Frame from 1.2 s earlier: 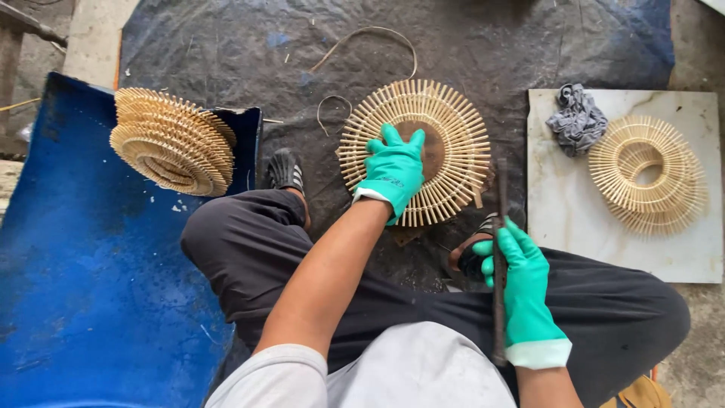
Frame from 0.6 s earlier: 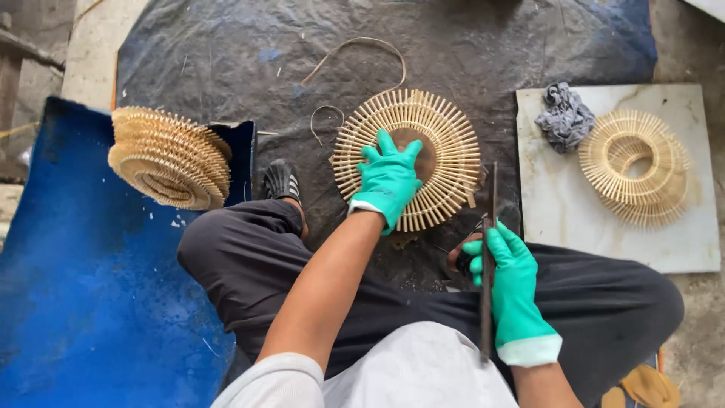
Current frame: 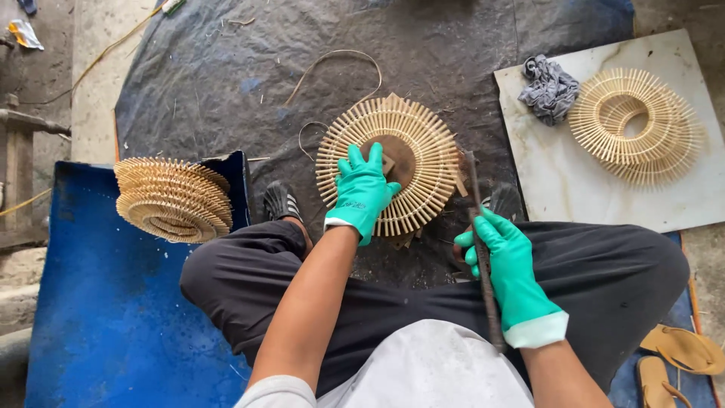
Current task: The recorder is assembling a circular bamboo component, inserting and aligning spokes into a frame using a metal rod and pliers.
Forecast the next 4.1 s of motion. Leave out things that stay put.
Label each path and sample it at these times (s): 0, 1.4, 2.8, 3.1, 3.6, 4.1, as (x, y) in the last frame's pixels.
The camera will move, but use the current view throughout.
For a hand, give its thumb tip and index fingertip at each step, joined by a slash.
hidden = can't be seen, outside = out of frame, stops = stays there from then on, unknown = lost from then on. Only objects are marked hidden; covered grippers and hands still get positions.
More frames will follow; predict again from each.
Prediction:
long dark metal knife: (481, 252) (487, 262) (515, 138) (456, 121) (500, 89) (494, 64)
bamboo spoked ring: (387, 165) (382, 179) (380, 150) (380, 151) (378, 147) (484, 132)
left hand: (397, 189)/(373, 145) (376, 204)/(366, 156) (321, 176)/(324, 170) (324, 177)/(327, 168) (315, 185)/(317, 173) (416, 159)/(416, 148)
right hand: (479, 220)/(471, 215) (480, 226)/(472, 219) (472, 158)/(473, 136) (410, 130)/(419, 117) (444, 105)/(456, 78) (490, 89)/(494, 68)

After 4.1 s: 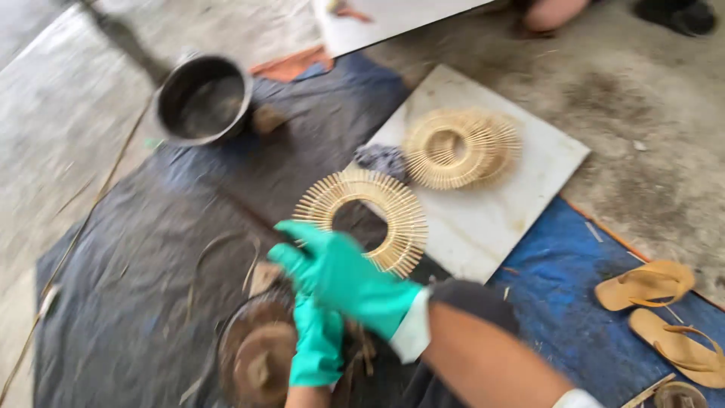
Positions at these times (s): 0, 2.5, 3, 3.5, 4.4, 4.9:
long dark metal knife: (272, 230) hidden hidden hidden (425, 225) (457, 329)
bamboo spoked ring: (360, 224) hidden hidden hidden (535, 164) (535, 164)
bamboo spoked ring: hidden outside outside outside (338, 281) (326, 280)
left hand: (322, 284)/(319, 273) outside outside outside (286, 329)/(275, 318) (282, 323)/(266, 313)

